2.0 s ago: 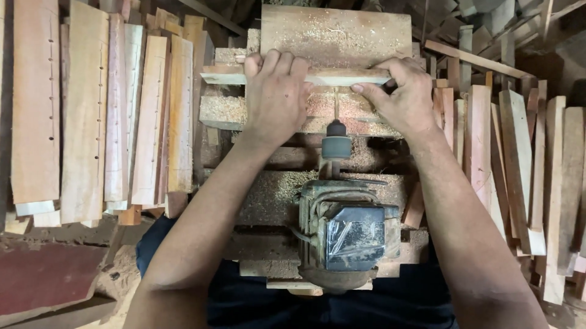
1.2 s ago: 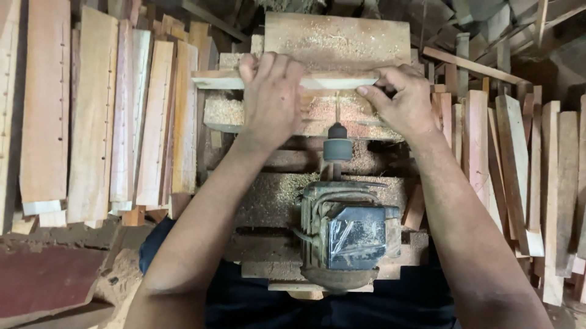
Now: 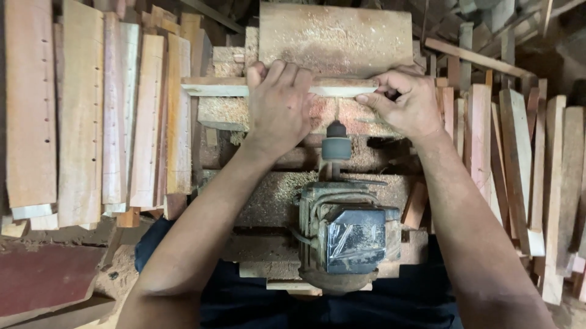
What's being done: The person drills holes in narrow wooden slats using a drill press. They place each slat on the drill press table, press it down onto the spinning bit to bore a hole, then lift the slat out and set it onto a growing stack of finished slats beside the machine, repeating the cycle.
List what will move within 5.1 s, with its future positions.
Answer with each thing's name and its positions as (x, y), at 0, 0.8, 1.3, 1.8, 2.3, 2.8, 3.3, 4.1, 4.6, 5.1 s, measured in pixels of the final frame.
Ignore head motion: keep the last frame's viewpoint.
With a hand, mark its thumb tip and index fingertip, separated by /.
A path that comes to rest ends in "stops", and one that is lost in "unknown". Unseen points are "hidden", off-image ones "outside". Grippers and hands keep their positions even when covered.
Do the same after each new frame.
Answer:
pale cream wooden slat: (279, 88) (201, 96) outside outside hidden hidden hidden hidden hidden hidden
pale greenish wooden slat with a knot: (517, 151) (517, 151) (517, 151) (517, 151) (517, 151) (517, 151) (539, 171) (381, 98) (372, 86) (382, 88)
left hand: (304, 89)/(308, 85) (201, 191)/(162, 151) outside outside (332, 147)/(333, 108) (480, 220)/(483, 179) (511, 235)/(497, 200) (325, 117)/(333, 101) (301, 92)/(301, 77) (310, 88)/(305, 82)
right hand: (358, 96)/(368, 91) (220, 92)/(237, 108) outside outside (365, 129)/(360, 125) (502, 193)/(519, 186) (553, 195)/(542, 193) (407, 116)/(440, 68) (362, 100)/(386, 76) (362, 95)/(389, 80)

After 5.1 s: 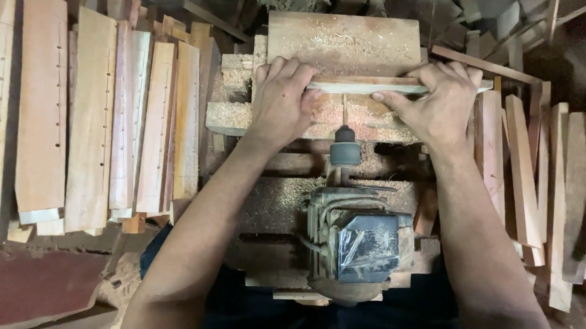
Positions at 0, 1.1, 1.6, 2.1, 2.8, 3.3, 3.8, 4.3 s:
pale greenish wooden slat with a knot: (394, 86) (396, 98) (378, 85) (377, 91) (361, 86) (361, 85) (347, 86) (346, 88)
left hand: (322, 85)/(315, 81) (313, 97)/(315, 97) (322, 84)/(311, 79) (317, 89)/(310, 89) (312, 89)/(307, 84) (308, 86)/(316, 76) (316, 86)/(311, 82) (308, 92)/(309, 84)
right hand: (374, 93)/(401, 77) (376, 109)/(403, 92) (358, 92)/(387, 77) (356, 100)/(384, 84) (365, 98)/(394, 76) (364, 96)/(388, 74) (356, 99)/(384, 77) (356, 101)/(380, 78)

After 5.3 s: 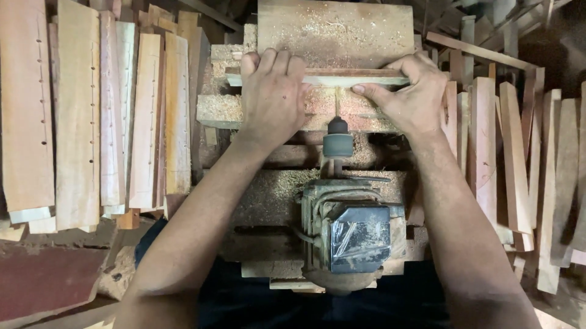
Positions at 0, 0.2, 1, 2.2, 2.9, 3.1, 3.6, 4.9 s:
pale greenish wooden slat with a knot: (318, 78) (318, 80) (303, 77) (306, 76) (309, 64) (302, 70) (95, 93) hidden
left hand: (311, 82)/(300, 76) (310, 81)/(298, 78) (312, 80)/(307, 74) (298, 84)/(314, 73) (268, 90)/(250, 44) (239, 115)/(228, 74) (82, 200)/(13, 172) (392, 166)/(388, 111)
right hand: (353, 85)/(378, 69) (355, 87)/(377, 71) (355, 84)/(374, 73) (362, 87)/(375, 78) (364, 72)/(381, 59) (373, 45)/(383, 47) (103, 84)/(136, 88) (381, 128)/(382, 114)

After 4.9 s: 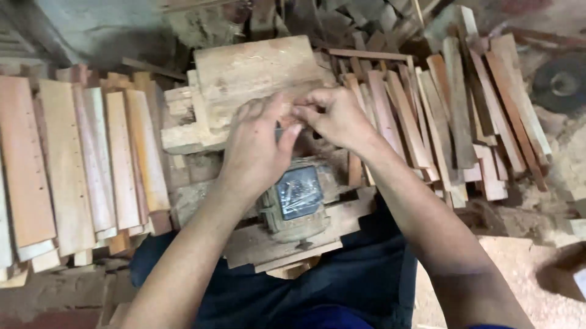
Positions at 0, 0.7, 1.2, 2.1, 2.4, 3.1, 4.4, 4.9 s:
peach wooden slat with orange edge: (408, 119) (413, 114) (422, 90) (274, 85) (282, 83) (285, 84) (286, 89) (281, 83)
left hand: (299, 130)/(286, 96) (407, 156)/(396, 142) (382, 131)/(383, 115) (239, 98)/(242, 85) (238, 100)/(237, 88) (235, 96)/(237, 90) (237, 102)/(239, 96) (234, 101)/(234, 87)
right hand: (290, 110)/(289, 102) (419, 130)/(419, 132) (402, 101)/(398, 105) (289, 90)/(292, 76) (280, 89)/(295, 75) (277, 90)/(290, 75) (280, 94)/(293, 80) (278, 88)/(293, 75)

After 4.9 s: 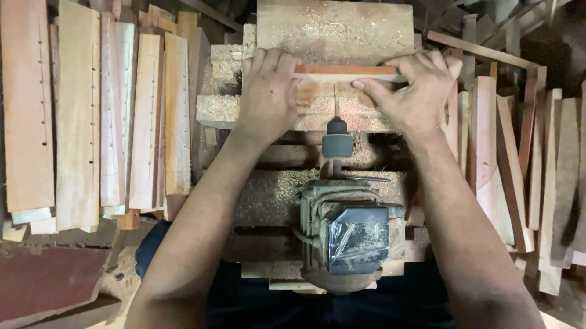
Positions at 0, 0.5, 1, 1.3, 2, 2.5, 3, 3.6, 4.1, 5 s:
peach wooden slat with orange edge: (362, 73) (361, 78) (343, 73) (343, 75) (338, 75) (323, 75) (322, 78) (305, 75) (304, 78) (290, 77)
left hand: (294, 83)/(299, 65) (293, 81)/(294, 75) (267, 84)/(288, 70) (295, 79)/(300, 66) (296, 84)/(300, 70) (299, 81)/(302, 61) (298, 86)/(300, 75) (300, 80)/(302, 67) (305, 80)/(304, 72) (306, 76)/(301, 70)
right hand: (359, 82)/(382, 65) (358, 89)/(382, 73) (359, 81)/(375, 62) (359, 81)/(378, 66) (362, 83)/(378, 66) (356, 83)/(370, 70) (354, 87)/(369, 74) (354, 85)/(366, 72) (356, 87)/(369, 76) (359, 83)/(364, 69)

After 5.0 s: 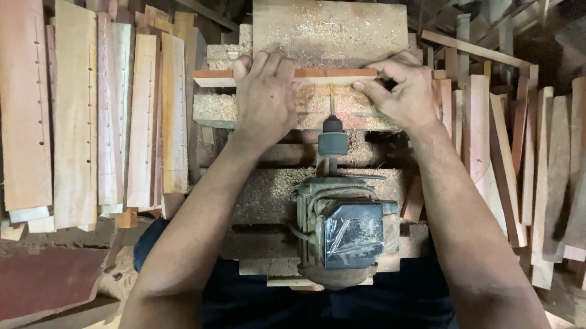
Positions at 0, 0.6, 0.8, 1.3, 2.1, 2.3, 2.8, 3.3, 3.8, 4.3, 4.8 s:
peach wooden slat with orange edge: (286, 77) (285, 81) (284, 84) (301, 70) outside outside outside stops
pink wooden slat: (479, 142) (479, 142) (479, 142) (479, 142) (479, 142) (479, 142) (479, 142) (479, 142) (491, 149) (436, 109) (362, 72)
left hand: (301, 76)/(296, 70) (301, 82)/(296, 77) (293, 87)/(295, 79) (261, 103)/(245, 78) outside outside (112, 136)/(68, 97) (455, 185)/(459, 149) (486, 205)/(474, 177) (375, 117)/(389, 108) (293, 85)/(296, 71)
right hand: (354, 83)/(359, 69) (354, 89)/(361, 77) (355, 90)/(363, 81) (368, 48)/(373, 47) outside outside (136, 100)/(155, 103) (483, 154)/(491, 145) (518, 166)/(515, 187) (459, 117)/(461, 125) (360, 85)/(371, 69)

